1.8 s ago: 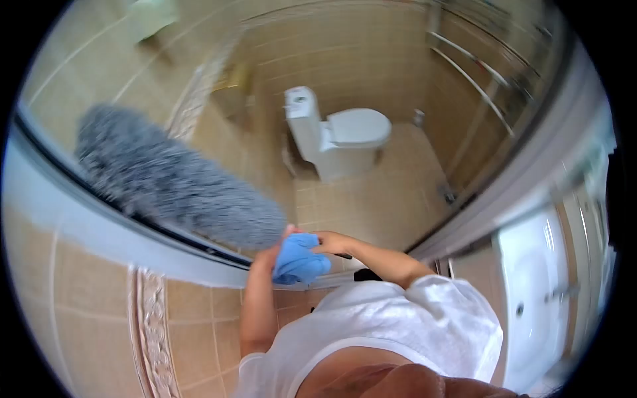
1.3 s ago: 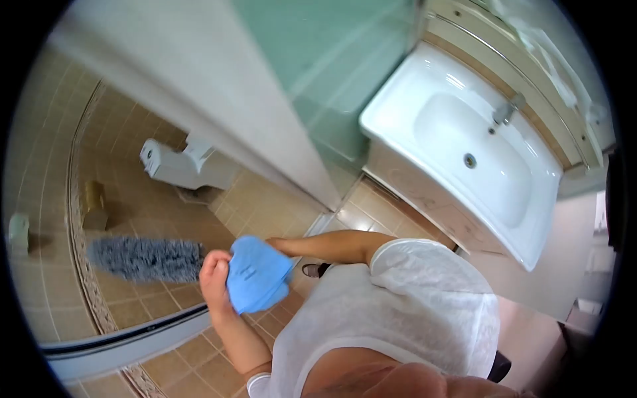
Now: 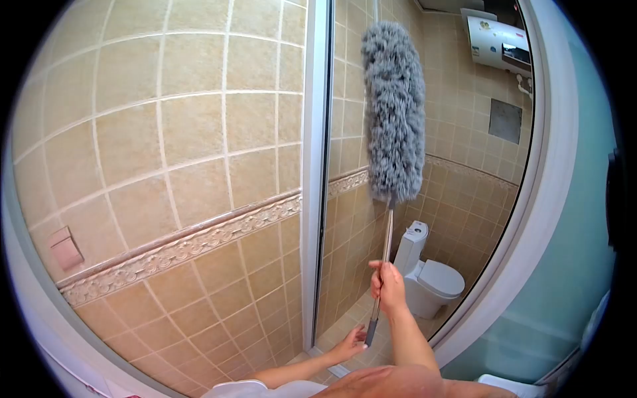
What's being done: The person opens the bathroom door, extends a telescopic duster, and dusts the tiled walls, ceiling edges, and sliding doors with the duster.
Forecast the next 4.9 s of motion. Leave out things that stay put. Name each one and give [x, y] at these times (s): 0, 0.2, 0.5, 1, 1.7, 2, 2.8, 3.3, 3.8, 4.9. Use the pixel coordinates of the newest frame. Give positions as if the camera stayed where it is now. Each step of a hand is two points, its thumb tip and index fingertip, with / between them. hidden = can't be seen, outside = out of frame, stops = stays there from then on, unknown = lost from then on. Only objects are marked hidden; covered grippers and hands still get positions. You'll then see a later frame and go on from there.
grey fluffy telescopic duster: [393, 184] [398, 144] [370, 95] [282, 89] [279, 126] [262, 116] [266, 55] [281, 19] [262, 1] [100, 19]
left hand: [366, 345]/[363, 326] [355, 357]/[357, 347] [304, 345]/[304, 335] [266, 312]/[263, 296] [288, 281]/[290, 279] [274, 269]/[278, 264] [262, 224]/[264, 219] [274, 119]/[277, 122] [223, 100]/[221, 86] [101, 123]/[86, 102]
right hand: [386, 264]/[371, 267] [387, 231]/[367, 232] [358, 178]/[328, 180] [285, 137]/[255, 147] [275, 105]/[267, 112] [261, 95]/[255, 104] [256, 86]/[272, 70] [278, 30]/[289, 20] [251, 13]/[268, 1] [99, 32]/[104, 23]

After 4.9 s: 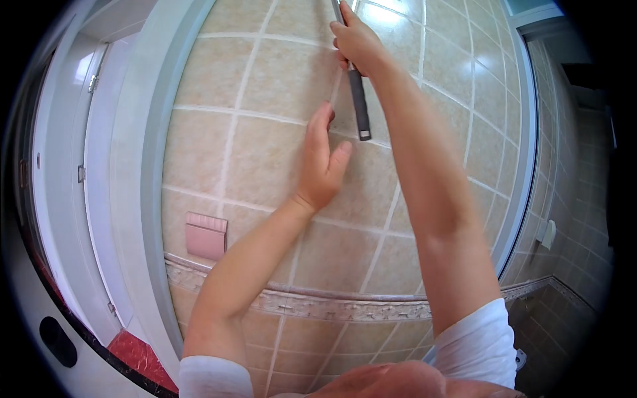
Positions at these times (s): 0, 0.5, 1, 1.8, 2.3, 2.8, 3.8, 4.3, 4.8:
grey fluffy telescopic duster: [341, 20] [411, 33] [496, 89] [286, 27] [402, 51] [549, 128] hidden hidden [597, 121]
left hand: [346, 144]/[328, 105] [418, 83]/[427, 96] [476, 145]/[476, 159] [287, 135]/[303, 148] [402, 161]/[411, 177] [537, 213]/[538, 223] [540, 250]/[542, 249] [535, 263]/[538, 263] [538, 277]/[541, 277]
right hand: [341, 34]/[344, 27] [400, 33]/[399, 25] [479, 104]/[491, 95] [277, 73]/[301, 44] [392, 99]/[405, 74] [534, 166]/[543, 151] unknown

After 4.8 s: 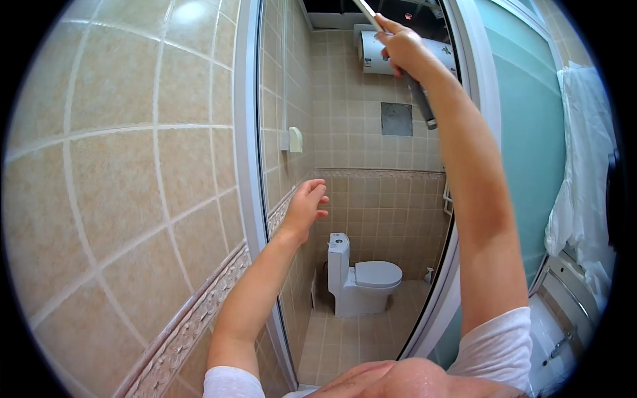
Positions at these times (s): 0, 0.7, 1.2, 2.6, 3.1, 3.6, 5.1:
grey fluffy telescopic duster: [370, 16] [533, 53] [463, 19] outside [316, 24] [459, 51] [557, 70]
left hand: [321, 184]/[323, 181] [349, 261]/[352, 257] [326, 286]/[329, 282] [266, 324]/[275, 322] [255, 340]/[265, 338] [280, 343]/[289, 342] [486, 170]/[485, 148]
right hand: [379, 35]/[377, 18] [541, 75]/[536, 59] [483, 45]/[473, 26] outside [308, 46]/[298, 38] [485, 99]/[475, 69] [561, 82]/[557, 67]

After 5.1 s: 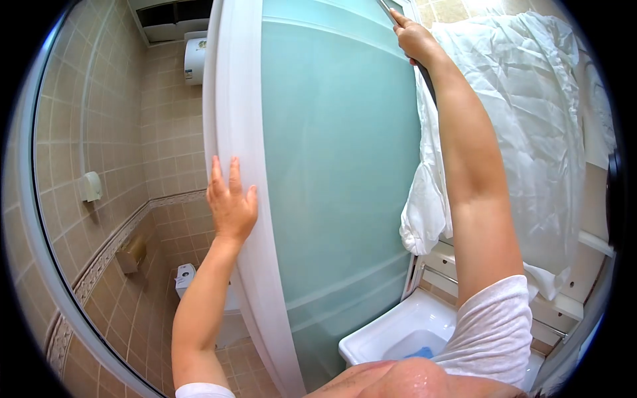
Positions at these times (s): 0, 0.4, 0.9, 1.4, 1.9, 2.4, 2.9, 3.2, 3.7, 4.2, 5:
grey fluffy telescopic duster: [388, 13] [424, 32] [413, 52] [406, 56] [474, 43] [555, 34] [556, 54] [563, 92] hidden hidden [472, 54]
left hand: [250, 188]/[234, 159] [247, 188]/[234, 158] [248, 188]/[234, 158] [248, 188]/[235, 159] [240, 190]/[234, 159] [235, 191]/[232, 159] [234, 190]/[232, 161] [242, 198]/[238, 169] [237, 195]/[236, 173] [235, 194]/[235, 175] [365, 136]/[360, 112]
right hand: [395, 27]/[391, 11] [434, 55]/[429, 41] [422, 79]/[422, 63] [426, 97]/[421, 74] [491, 74]/[486, 60] [559, 54]/[557, 42] [563, 73]/[561, 62] [565, 126]/[567, 105] [598, 129]/[596, 115] unknown

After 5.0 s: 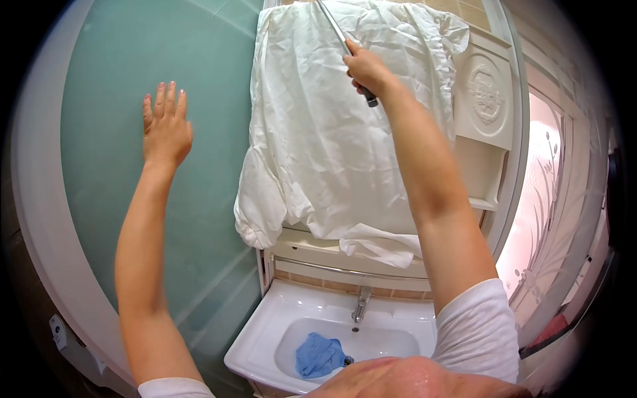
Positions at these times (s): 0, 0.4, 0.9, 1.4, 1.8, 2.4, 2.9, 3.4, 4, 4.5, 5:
grey fluffy telescopic duster: [335, 26] [400, 31] [500, 59] [457, 47] [362, 52] [452, 65] [566, 78] [559, 35] [530, 54] [534, 50] hidden
left hand: [183, 120]/[180, 90] [188, 125]/[184, 96] outside/[414, 308] unknown
right hand: [348, 57]/[350, 41] [412, 57]/[411, 39] [509, 99]/[510, 79] [467, 97]/[471, 75] [381, 104]/[385, 75] [486, 127]/[480, 104] [587, 140]/[577, 115] [579, 79]/[575, 61] [547, 97]/[549, 77] [548, 87]/[547, 70] unknown

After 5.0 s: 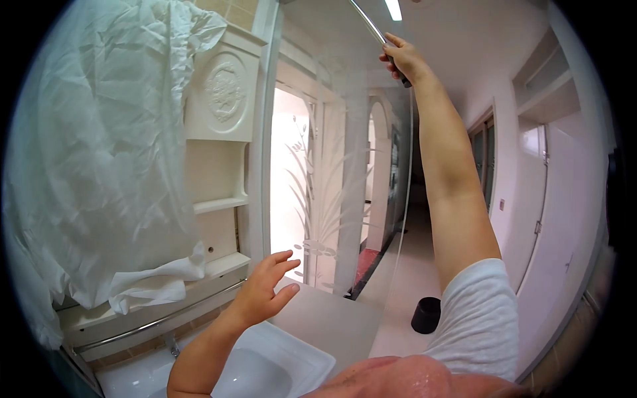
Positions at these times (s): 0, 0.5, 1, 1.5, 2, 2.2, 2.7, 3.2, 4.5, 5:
grey fluffy telescopic duster: [370, 24] [477, 34] [572, 78] hidden [555, 78] [515, 65] [420, 56] [343, 76] [479, 114] [373, 122]
left hand: [295, 289]/[296, 265] [345, 308]/[350, 283] [460, 312]/[473, 287] [471, 313]/[484, 288] [440, 319]/[451, 294] [408, 324]/[418, 298] [340, 334]/[346, 307] [305, 339]/[310, 315] [509, 188]/[510, 178] [419, 185]/[420, 179]
right hand: [382, 45]/[385, 35] [494, 60]/[489, 50] [584, 113]/[581, 101] [603, 150]/[603, 140] [564, 120]/[561, 107] [526, 100]/[522, 87] [434, 93]/[433, 79] [367, 112]/[365, 95] [517, 219]/[511, 198] [433, 211]/[428, 190]

